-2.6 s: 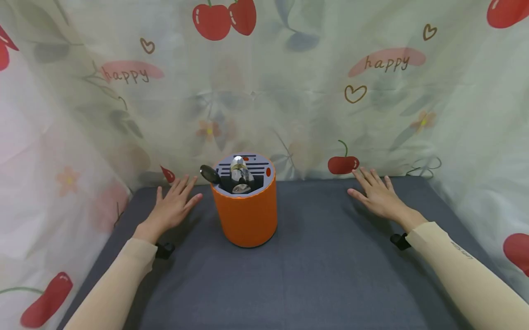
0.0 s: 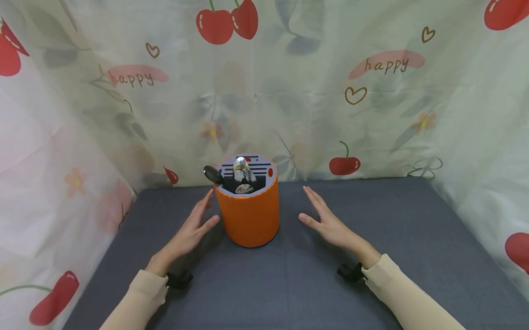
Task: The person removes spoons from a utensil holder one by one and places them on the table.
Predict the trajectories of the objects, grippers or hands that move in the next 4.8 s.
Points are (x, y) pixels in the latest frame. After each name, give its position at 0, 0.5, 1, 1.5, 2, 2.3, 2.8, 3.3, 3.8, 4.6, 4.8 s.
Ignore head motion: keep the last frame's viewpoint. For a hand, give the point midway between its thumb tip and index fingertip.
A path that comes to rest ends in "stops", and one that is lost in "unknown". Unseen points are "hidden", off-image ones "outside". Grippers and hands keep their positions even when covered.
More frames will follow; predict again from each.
orange utensil holder: (249, 204) (249, 204) (249, 204) (249, 204) (248, 204) (248, 204) (248, 205) (254, 197) (270, 195) (298, 193) (305, 193)
left hand: (218, 201) (223, 201) (221, 201) (225, 204) (227, 207) (227, 206) (227, 206) (231, 200) (247, 197) (273, 195) (280, 195)
right hand: (300, 200) (289, 204) (282, 206) (277, 207) (272, 207) (272, 207) (271, 206) (277, 199) (293, 198) (320, 195) (327, 197)

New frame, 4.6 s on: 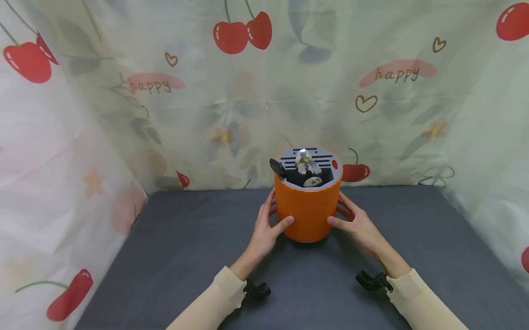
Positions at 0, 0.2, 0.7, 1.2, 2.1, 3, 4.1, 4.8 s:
orange utensil holder: (308, 198) (315, 198) (334, 199) (344, 203) (349, 208) stops
left hand: (283, 199) (290, 200) (307, 199) (316, 202) (320, 207) (321, 207) (315, 204) (313, 201)
right hand: (330, 201) (336, 202) (353, 202) (363, 207) (367, 212) (367, 212) (382, 196) (374, 196)

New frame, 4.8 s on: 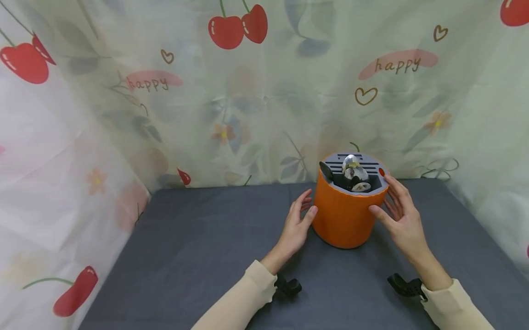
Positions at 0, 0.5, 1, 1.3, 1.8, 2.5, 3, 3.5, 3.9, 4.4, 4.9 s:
long black spoon: (327, 173) (327, 173) (327, 173) (327, 173) (327, 173) (327, 173) (326, 168) (334, 164) (326, 157) (294, 148) (283, 159)
left hand: (312, 196) (310, 191) (308, 183) (307, 178) (310, 168) (322, 167) (328, 164) (330, 162) (319, 149) (276, 134) (273, 138)

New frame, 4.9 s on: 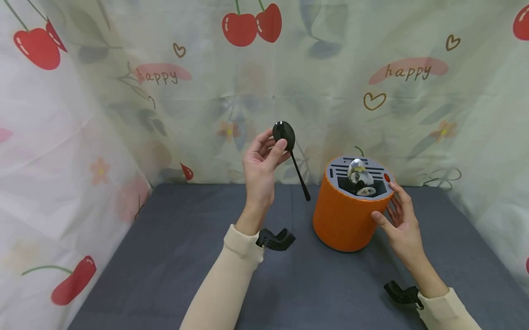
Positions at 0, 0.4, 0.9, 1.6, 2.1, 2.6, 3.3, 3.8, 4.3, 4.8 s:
long black spoon: (293, 159) (296, 181) (294, 208) (290, 229) (288, 241) (288, 247) (286, 252) (285, 253) (285, 253) (280, 256)
left hand: (282, 137) (290, 152) (290, 171) (288, 190) (287, 200) (287, 206) (285, 215) (284, 216) (284, 215) (280, 205)

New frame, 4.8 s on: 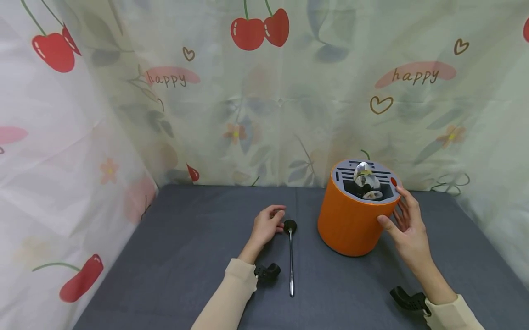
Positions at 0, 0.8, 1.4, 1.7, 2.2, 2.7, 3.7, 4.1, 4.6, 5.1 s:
left hand: (285, 208) (295, 194) (311, 186) (318, 181) (326, 174) (340, 164) (359, 158) (362, 162) (367, 169) (361, 162)

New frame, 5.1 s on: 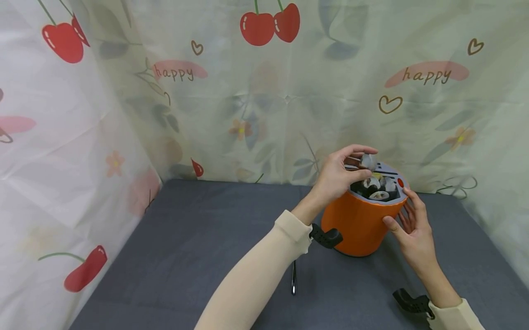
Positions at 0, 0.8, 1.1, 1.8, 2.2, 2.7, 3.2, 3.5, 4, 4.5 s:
white-handled steel spoon: (369, 165) (368, 156) (354, 150) (318, 149) (305, 158) (290, 178) (282, 202) (280, 214) (277, 234) (273, 247)
left hand: (369, 162) (365, 146) (351, 136) (315, 131) (305, 141) (291, 156) (283, 172) (281, 181) (277, 198) (275, 211)

